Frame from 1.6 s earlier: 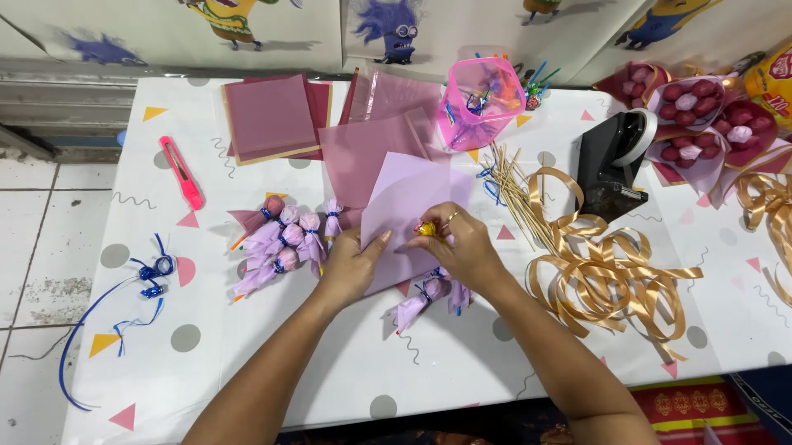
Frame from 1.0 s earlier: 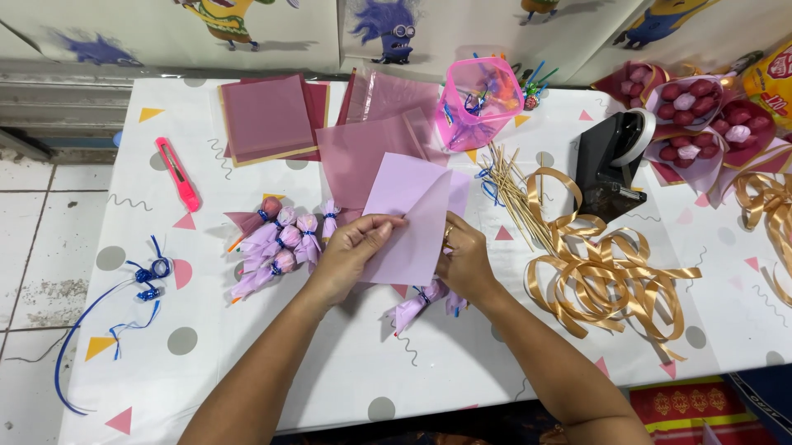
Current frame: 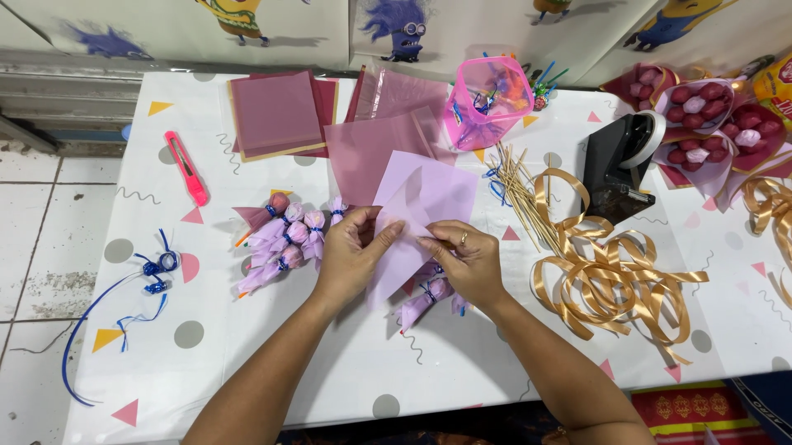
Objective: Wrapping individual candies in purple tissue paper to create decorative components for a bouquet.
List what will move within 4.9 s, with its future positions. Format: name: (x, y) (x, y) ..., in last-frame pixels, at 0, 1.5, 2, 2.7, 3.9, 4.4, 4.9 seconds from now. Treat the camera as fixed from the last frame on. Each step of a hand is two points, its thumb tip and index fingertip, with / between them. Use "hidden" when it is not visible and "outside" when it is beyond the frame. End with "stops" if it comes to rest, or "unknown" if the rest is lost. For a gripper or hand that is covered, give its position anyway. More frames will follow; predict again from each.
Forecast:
lollipop with yellow stick: hidden hidden (404, 232) (418, 256) stops
lilac tissue wrapper: (402, 241) (405, 247) (407, 250) (427, 267) (420, 275) (411, 270) (412, 266)
left hand: (403, 225)/(395, 212) (416, 234)/(407, 219) (418, 240)/(409, 223) (430, 271)/(426, 250) (425, 272)/(424, 248) (413, 266)/(414, 243) (417, 266)/(416, 243)
right hand: (424, 241)/(426, 238) (444, 230)/(428, 222) (420, 251)/(414, 252) (448, 225)/(459, 250) (424, 257)/(426, 257) (422, 265)/(421, 260) (423, 261)/(413, 256)

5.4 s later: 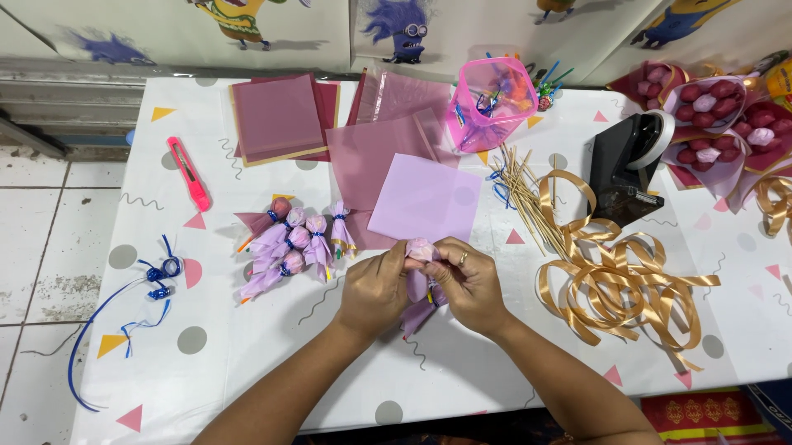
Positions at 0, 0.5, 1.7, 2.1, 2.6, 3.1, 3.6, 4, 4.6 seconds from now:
lollipop with yellow stick: (420, 251) (416, 251) (429, 264) (431, 269) (438, 253) (440, 249) (436, 255) stops
lilac tissue wrapper: (418, 262) (416, 254) (427, 266) (430, 271) (436, 255) (438, 252) (433, 256) stops
left hand: (419, 261)/(410, 246) (436, 262)/(420, 236) (423, 272)/(402, 207) (430, 280)/(411, 207) (440, 268)/(428, 246) (430, 263)/(428, 242) (414, 253)/(422, 261) (416, 253)/(421, 249) (415, 254)/(422, 249)
right hand: (428, 259)/(425, 273) (420, 253)/(420, 275) (432, 271)/(427, 250) (432, 276)/(423, 257) (432, 258)/(430, 244) (436, 253)/(435, 236) (429, 263)/(434, 239) (427, 266)/(429, 246) (429, 262)/(429, 239)

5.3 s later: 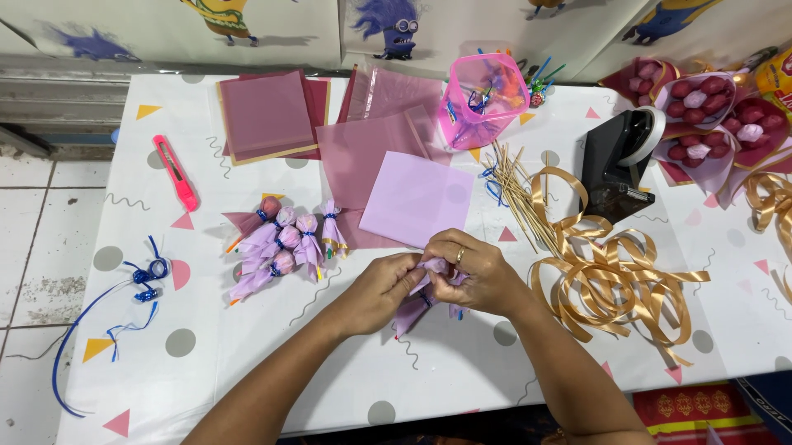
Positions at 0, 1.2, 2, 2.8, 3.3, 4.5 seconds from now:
lollipop with yellow stick: (436, 266) (441, 276) (439, 283) (434, 277) (431, 286) (417, 259)
lilac tissue wrapper: (434, 267) (439, 278) (439, 285) (434, 278) (431, 286) (415, 259)
left hand: (422, 265)/(427, 280) (437, 275)/(425, 300) (433, 279)/(444, 286) (422, 270)/(429, 295) (423, 276)/(420, 299) (405, 258)/(415, 273)
right hand: (431, 269)/(421, 257) (439, 283)/(425, 265) (429, 284)/(419, 274) (426, 281)/(417, 259) (419, 285)/(409, 272) (486, 108)/(466, 110)

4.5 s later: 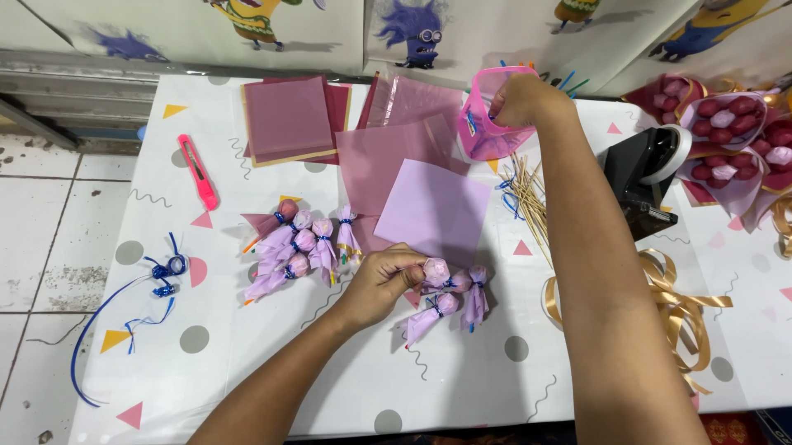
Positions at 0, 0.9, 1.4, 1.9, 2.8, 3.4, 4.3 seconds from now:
lollipop with yellow stick: (434, 269) (431, 261) (435, 267) (427, 249) (429, 277) (441, 266) (419, 247)
lilac tissue wrapper: (433, 269) (430, 261) (433, 267) (426, 249) (429, 277) (441, 266) (419, 249)
shiny twist tie: hidden (514, 90) (429, 237) (411, 249) (420, 259) (426, 265) (405, 251)
left hand: (424, 268)/(431, 283) (422, 261)/(434, 267) (428, 268)/(439, 266) (413, 254)/(420, 227) (419, 265)/(432, 263) (419, 263)/(436, 266) (404, 249)/(416, 247)
right hand: (509, 120)/(488, 120) (523, 78)/(531, 74) (453, 222)/(466, 221) (440, 238)/(447, 231) (419, 259)/(425, 263) (437, 243)/(441, 249) (424, 256)/(434, 273)

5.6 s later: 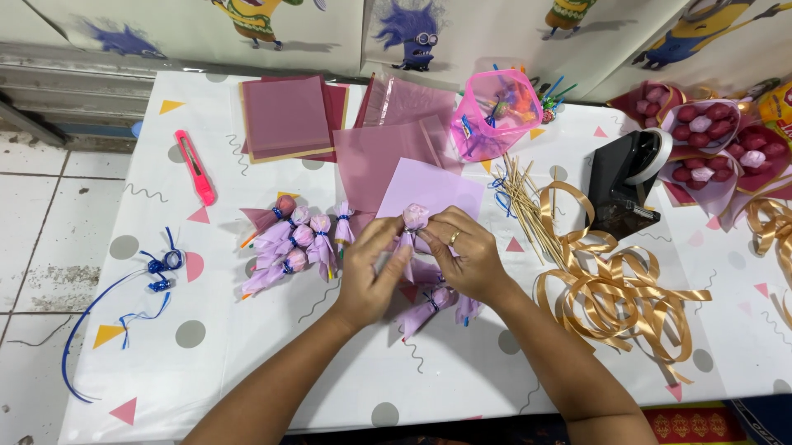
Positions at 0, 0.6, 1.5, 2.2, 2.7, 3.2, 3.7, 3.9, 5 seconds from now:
lollipop with yellow stick: (415, 220) (395, 219) (420, 258) (423, 225) (420, 255) (406, 217) (399, 203) (410, 233) (415, 293)
lilac tissue wrapper: (410, 235) (395, 234) (418, 254) (424, 244) (420, 255) (403, 223) (397, 208) (399, 235) (400, 292)
lilac tissue paper sheets: (431, 198) (431, 198) (431, 198) (431, 198) (431, 198) (431, 198) (431, 198) (431, 198) (413, 208)
shiny twist tie: (412, 232) (404, 233) (421, 243) (423, 236) (414, 233) (405, 230) (393, 215) (403, 235) (408, 292)
left hand: (408, 247)/(410, 215) (396, 224)/(404, 230) (401, 250)/(410, 242) (398, 246)/(420, 237) (411, 246)/(417, 238) (396, 230)/(393, 226) (380, 222)/(382, 204) (391, 246)/(401, 223) (381, 213)/(298, 180)
right hand: (422, 228)/(417, 238) (415, 244)/(421, 221) (425, 241)/(424, 249) (434, 224)/(434, 232) (423, 242)/(424, 248) (416, 236)/(405, 232) (406, 259)/(402, 210) (449, 208)/(458, 176) (474, 186)/(470, 181)

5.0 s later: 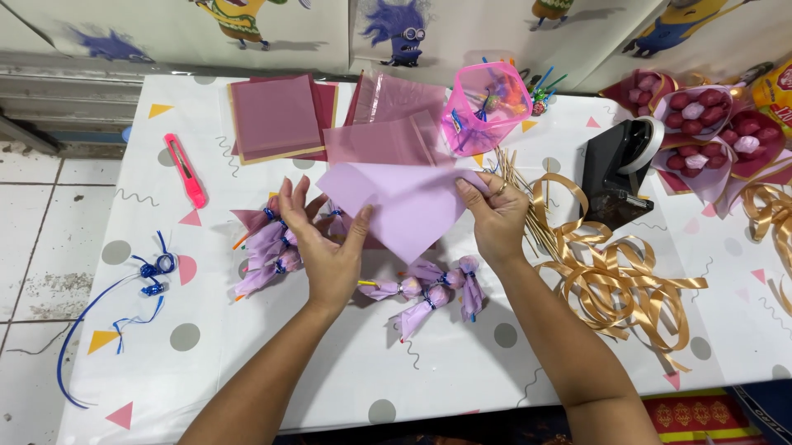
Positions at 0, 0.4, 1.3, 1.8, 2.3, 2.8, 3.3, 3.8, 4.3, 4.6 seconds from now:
lilac tissue paper sheets: (402, 204) (378, 214) (374, 234) (377, 233) (380, 232) (380, 232) (378, 233) stops
left hand: (370, 210)/(285, 180) (369, 220)/(375, 204) (395, 229)/(388, 224) (396, 229)/(391, 225) (398, 232)/(393, 228) (399, 232)/(394, 230) (401, 233)/(393, 234) stops
right hand: (464, 180)/(460, 176) (416, 226)/(417, 236) (392, 250)/(392, 225) (403, 243)/(397, 227) (405, 233)/(402, 223) (406, 234)/(404, 223) (405, 238)/(403, 226) (404, 239)/(401, 228) stops

